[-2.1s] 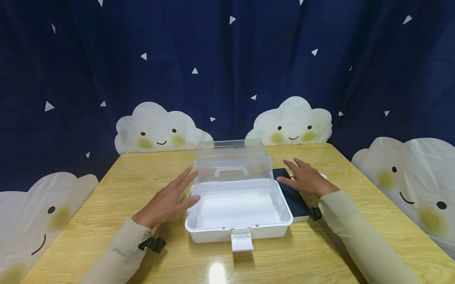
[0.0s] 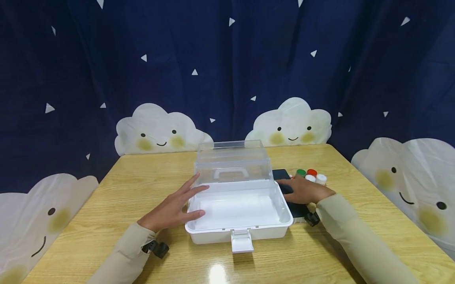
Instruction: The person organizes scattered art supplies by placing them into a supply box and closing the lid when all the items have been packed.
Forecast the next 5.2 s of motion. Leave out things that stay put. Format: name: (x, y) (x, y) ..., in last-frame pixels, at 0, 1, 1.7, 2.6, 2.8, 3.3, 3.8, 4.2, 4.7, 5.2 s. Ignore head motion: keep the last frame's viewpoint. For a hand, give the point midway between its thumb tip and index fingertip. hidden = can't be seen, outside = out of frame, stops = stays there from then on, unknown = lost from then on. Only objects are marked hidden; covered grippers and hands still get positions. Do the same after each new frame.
clear palette box with dark teal lid: (291, 196) (291, 196) (291, 196) (290, 194) (290, 193) (288, 187) (289, 180) (289, 176) (290, 170) (291, 165)
right hand: (277, 189) (277, 190) (278, 192) (278, 196) (278, 195) (281, 190) (287, 184) (290, 182) (294, 176) (297, 171)

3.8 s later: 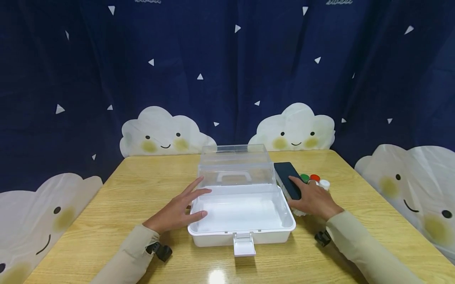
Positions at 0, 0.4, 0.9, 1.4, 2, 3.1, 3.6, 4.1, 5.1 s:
clear palette box with dark teal lid: (292, 184) (292, 180) (293, 174) (294, 169) (292, 161) (285, 155) (277, 155) (272, 159) (264, 168)
right hand: (290, 189) (293, 186) (298, 180) (300, 175) (299, 169) (294, 163) (288, 163) (282, 167) (276, 176)

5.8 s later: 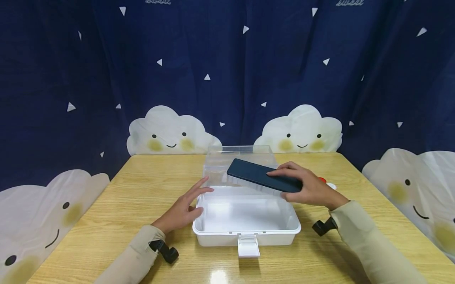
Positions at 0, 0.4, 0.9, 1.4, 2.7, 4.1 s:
clear palette box with dark teal lid: (264, 177) (262, 180) (260, 185) (258, 190) (256, 200) (252, 208)
right hand: (278, 185) (276, 188) (276, 192) (274, 196) (273, 205) (268, 212)

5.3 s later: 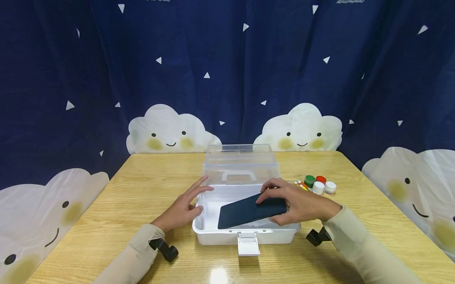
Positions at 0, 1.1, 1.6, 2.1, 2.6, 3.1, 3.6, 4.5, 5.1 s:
right hand: (267, 212) (274, 213) (272, 215) (272, 217) (271, 216) (271, 213) (273, 203) (288, 183) (295, 179)

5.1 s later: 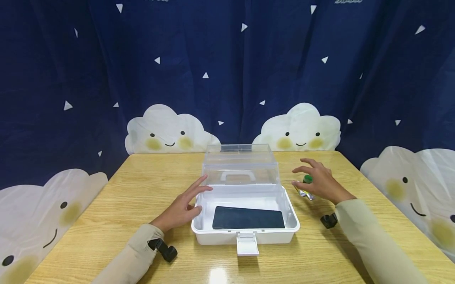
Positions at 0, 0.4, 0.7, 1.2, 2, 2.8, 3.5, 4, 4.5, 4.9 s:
ochre yellow paint tube: (299, 191) (299, 191) (299, 191) (299, 191) (297, 189) (296, 192) (298, 191) (297, 189) (296, 183) (294, 174)
right hand: (294, 178) (296, 183) (297, 185) (298, 189) (300, 190) (301, 193) (304, 193) (302, 191) (301, 185) (299, 178)

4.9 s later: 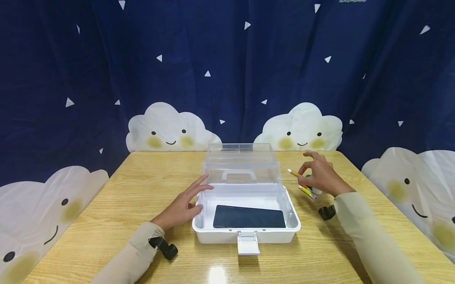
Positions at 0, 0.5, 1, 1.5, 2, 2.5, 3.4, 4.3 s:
ochre yellow paint tube: (296, 174) (290, 169) (280, 172) (269, 177) (266, 183) (265, 185) stops
right hand: (301, 178) (296, 173) (285, 175) (275, 181) (271, 185) (270, 187) (269, 187) (271, 183)

